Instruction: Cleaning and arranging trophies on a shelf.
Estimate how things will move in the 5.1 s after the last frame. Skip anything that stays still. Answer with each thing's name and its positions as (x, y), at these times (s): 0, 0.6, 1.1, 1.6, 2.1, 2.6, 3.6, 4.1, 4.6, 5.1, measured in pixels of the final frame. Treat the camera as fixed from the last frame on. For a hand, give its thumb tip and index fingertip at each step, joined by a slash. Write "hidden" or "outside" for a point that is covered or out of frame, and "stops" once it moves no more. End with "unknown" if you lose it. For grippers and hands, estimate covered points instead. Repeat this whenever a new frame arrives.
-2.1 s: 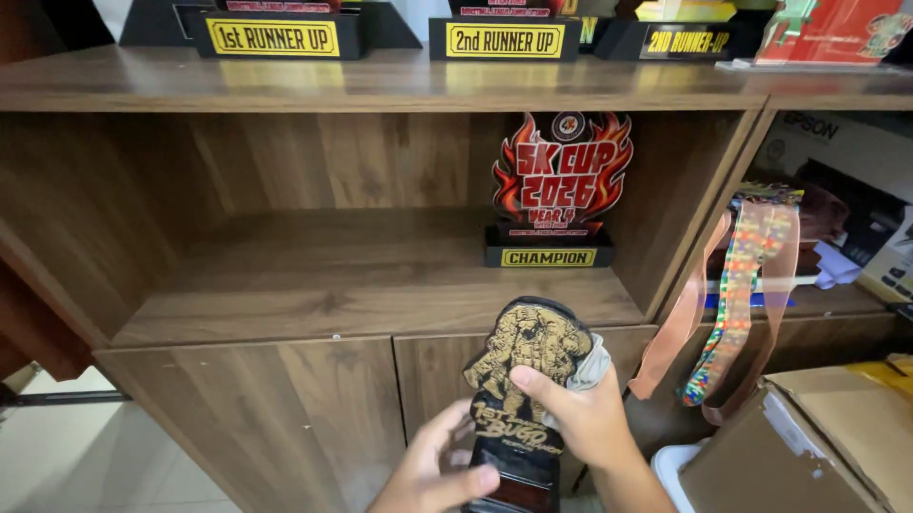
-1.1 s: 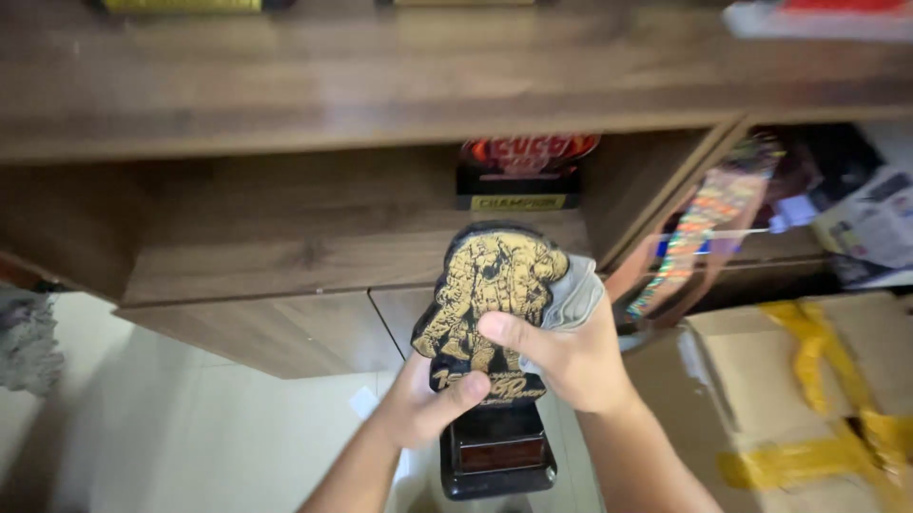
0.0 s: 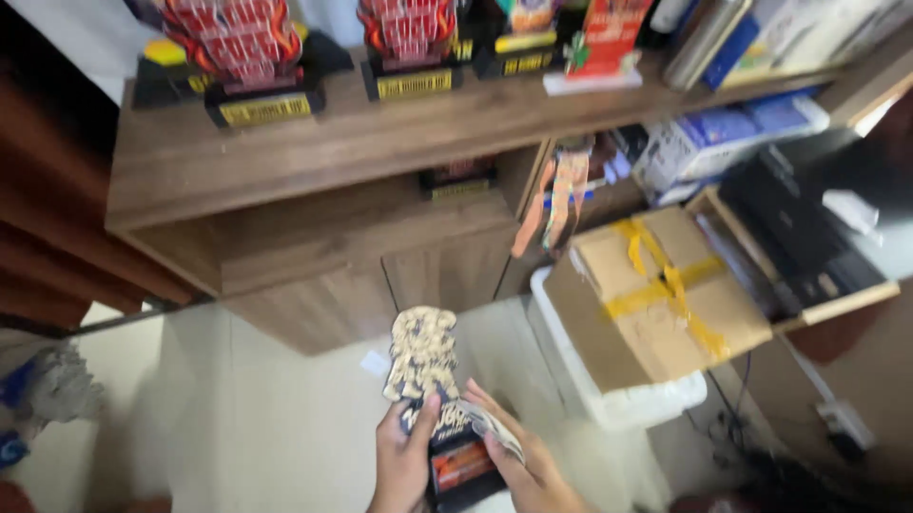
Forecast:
black and gold figure trophy: (439, 410) (477, 478) (597, 428) (659, 367) (622, 338) (526, 327) (515, 313) (560, 280) (536, 259) (526, 242)
white cleaning cloth: (492, 427) (601, 461) (589, 420) (671, 361) (657, 400) (538, 380) (547, 323) (596, 276) (593, 310) (533, 295)
left hand: (432, 400)/(439, 397) (471, 467)/(479, 470) (588, 454)/(589, 412) (661, 399)/(643, 356) (602, 340)/(608, 342) (514, 324)/(520, 325) (511, 306)/(512, 297) (556, 276)/(555, 278) (537, 258)/(530, 255) (530, 241)/(519, 237)
right hand: (487, 435)/(470, 399) (601, 457)/(598, 446) (615, 461)/(586, 427) (703, 391)/(673, 367) (686, 403)/(642, 380) (582, 387)/(526, 355) (517, 342)/(511, 329) (582, 285)/(581, 288) (591, 307)/(582, 305) (530, 276)/(522, 278)

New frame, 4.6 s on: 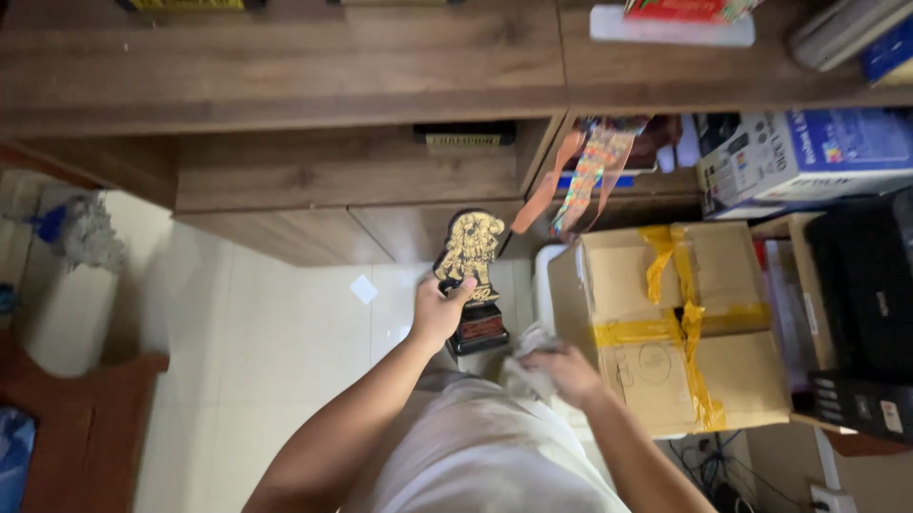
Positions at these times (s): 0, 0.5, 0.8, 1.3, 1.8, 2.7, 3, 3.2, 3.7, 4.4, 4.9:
black and gold figure trophy: (472, 282) (478, 248) (476, 225) (482, 188) (491, 182) (468, 176) stops
white cleaning cloth: (531, 359) (473, 312) (471, 278) (482, 237) (498, 244) (458, 228) (443, 87) (388, 47) (389, 50) (437, 49) (307, 62)
left hand: (474, 281)/(471, 272) (475, 254)/(467, 241) (472, 225)/(465, 206) (482, 182)/(470, 151) (492, 179)/(467, 160) (429, 188)/(429, 183) (298, 3)/outside outside outside (314, 53)/outside (316, 75)/(281, 15)
right hand: (528, 357)/(521, 347) (475, 288)/(468, 285) (473, 258)/(474, 253) (488, 210)/(520, 196) (497, 228)/(501, 230) (457, 223)/(456, 206) (442, 93)/(451, 72) (404, 65)/(398, 23) (393, 84)/(384, 43) (450, 59)/(451, 32) (313, 80)/(302, 43)

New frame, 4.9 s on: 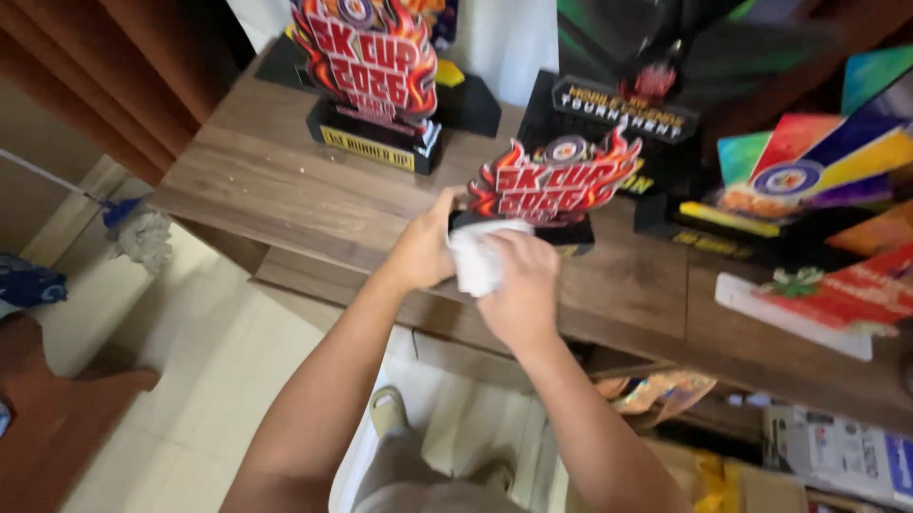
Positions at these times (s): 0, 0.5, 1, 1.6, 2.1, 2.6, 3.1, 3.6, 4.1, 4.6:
white cleaning cloth: (482, 254) (561, 233) (540, 238) (517, 286) (639, 228) (584, 278) (563, 264) (566, 177) (517, 214) (494, 254)
red flame 2nd runner-up trophy: (545, 197) (543, 194) (535, 205) (540, 188) (557, 184) (545, 193) (544, 186) (531, 164) (520, 174) (528, 172)
left hand: (478, 255)/(468, 191) (473, 256)/(461, 188) (465, 255)/(459, 186) (477, 245)/(471, 193) (497, 217)/(503, 159) (580, 291)/(532, 205) (531, 288)/(521, 225) (480, 247)/(479, 200) (470, 252)/(474, 178) (473, 260)/(473, 199)
right hand: (480, 270)/(486, 237) (548, 244)/(557, 221) (532, 258)/(529, 239) (513, 306)/(507, 290) (623, 239)/(633, 210) (586, 283)/(585, 260) (560, 294)/(560, 260) (565, 195)/(561, 165) (508, 230)/(505, 200) (491, 282)/(485, 249)

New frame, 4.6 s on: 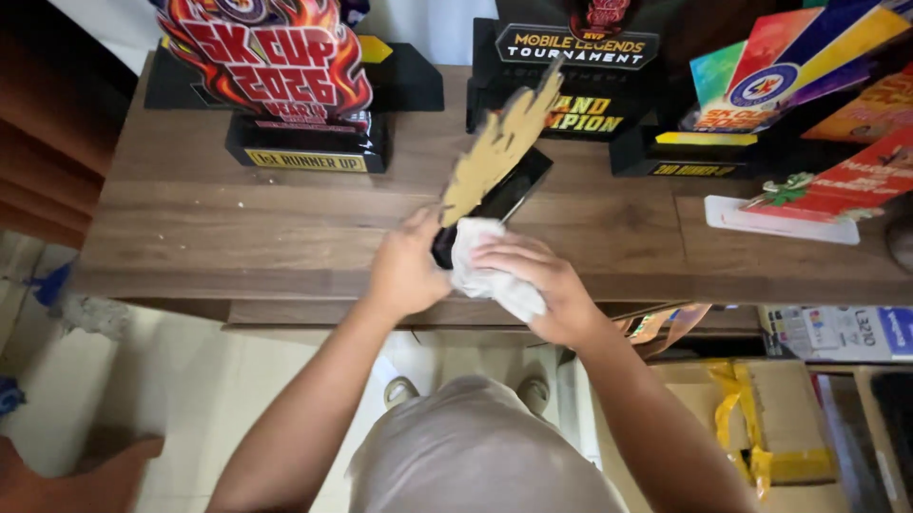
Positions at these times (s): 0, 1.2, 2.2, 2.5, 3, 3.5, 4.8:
white cleaning cloth: (492, 268) (553, 224) (557, 483) outside outside outside (500, 339)
red flame 2nd runner-up trophy: (499, 164) (538, 235) (541, 344) (676, 451) outside (519, 491) (448, 250)
left hand: (467, 272)/(450, 208) (549, 356)/(538, 333) (511, 472)/(512, 429) outside outside (479, 498)/(481, 487) (405, 240)/(398, 228)
right hand: (495, 296)/(482, 266) (557, 274)/(533, 219) (612, 459)/(559, 451) (693, 508)/(647, 455) outside (587, 469)/(545, 456) (487, 321)/(497, 293)

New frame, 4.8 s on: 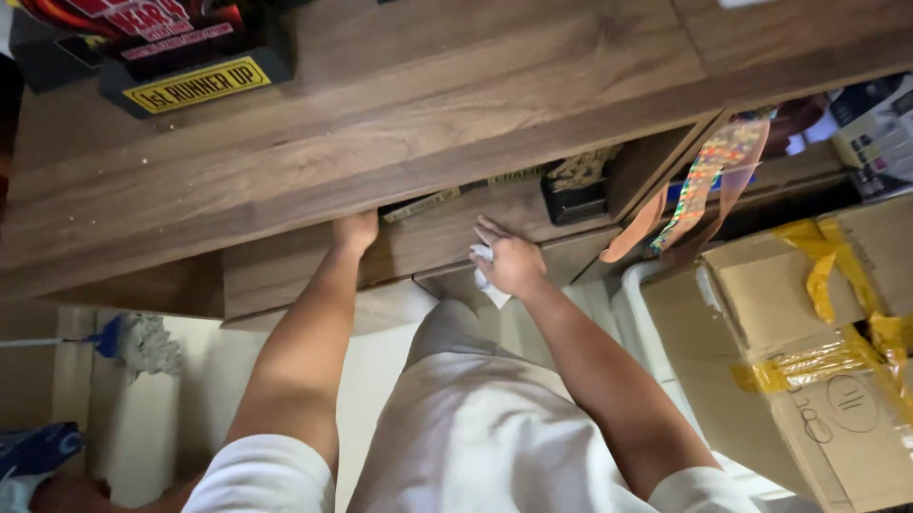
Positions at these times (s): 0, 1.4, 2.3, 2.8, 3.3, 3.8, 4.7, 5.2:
white cleaning cloth: (489, 275) (459, 219) (321, 116) (168, 121) (202, 40) (281, 79) (267, 149) (309, 69)
red flame 1st runner-up trophy: (171, 43) (171, 43) (112, 38) (167, 83) (163, 70) (172, 64) (224, 44) (252, 77)
left hand: (374, 200)/(365, 190) (267, 221)/(276, 217) (105, 113)/(108, 108) (199, 193)/(111, 125) (180, 175)/(120, 123) (193, 183)/(148, 122) (291, 169)/(235, 129) (271, 179)/(223, 128)
right hand: (470, 257)/(475, 224) (447, 193)/(456, 178) (329, 136)/(324, 113) (184, 164)/(161, 103) (232, 79)/(195, 46) (289, 69)/(289, 60) (297, 162)/(244, 144) (330, 96)/(296, 61)

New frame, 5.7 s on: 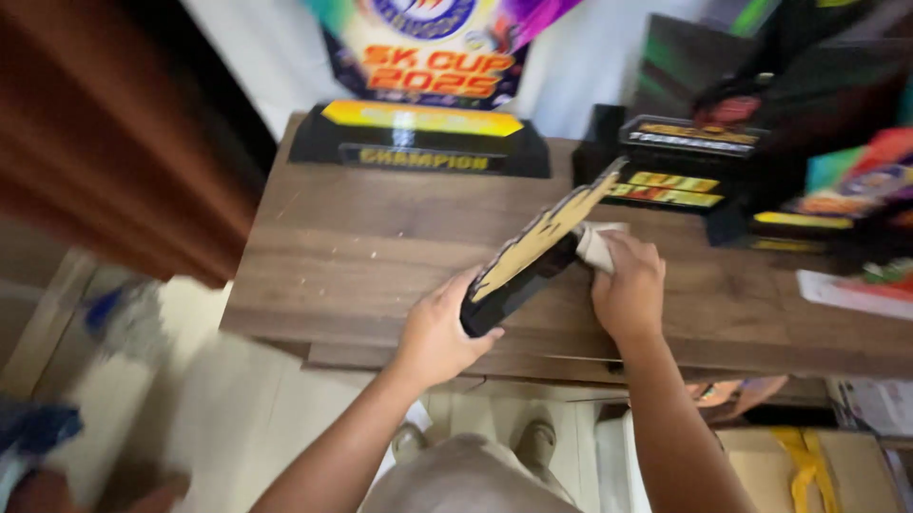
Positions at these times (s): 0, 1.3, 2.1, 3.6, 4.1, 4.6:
white cleaning cloth: (599, 245) outside outside (566, 394) (545, 413) (539, 387)
red flame 1st runner-up trophy: (539, 254) outside (501, 489) (519, 342) (513, 338) (514, 307)
left hand: (499, 336)/(483, 269) outside outside/(453, 495) (470, 387)/(474, 370) (478, 355)/(476, 336) (481, 326)/(461, 310)
right hand: (601, 281)/(591, 244) outside outside/(533, 470) (577, 354)/(569, 360) (530, 395)/(553, 397) (527, 367)/(555, 354)

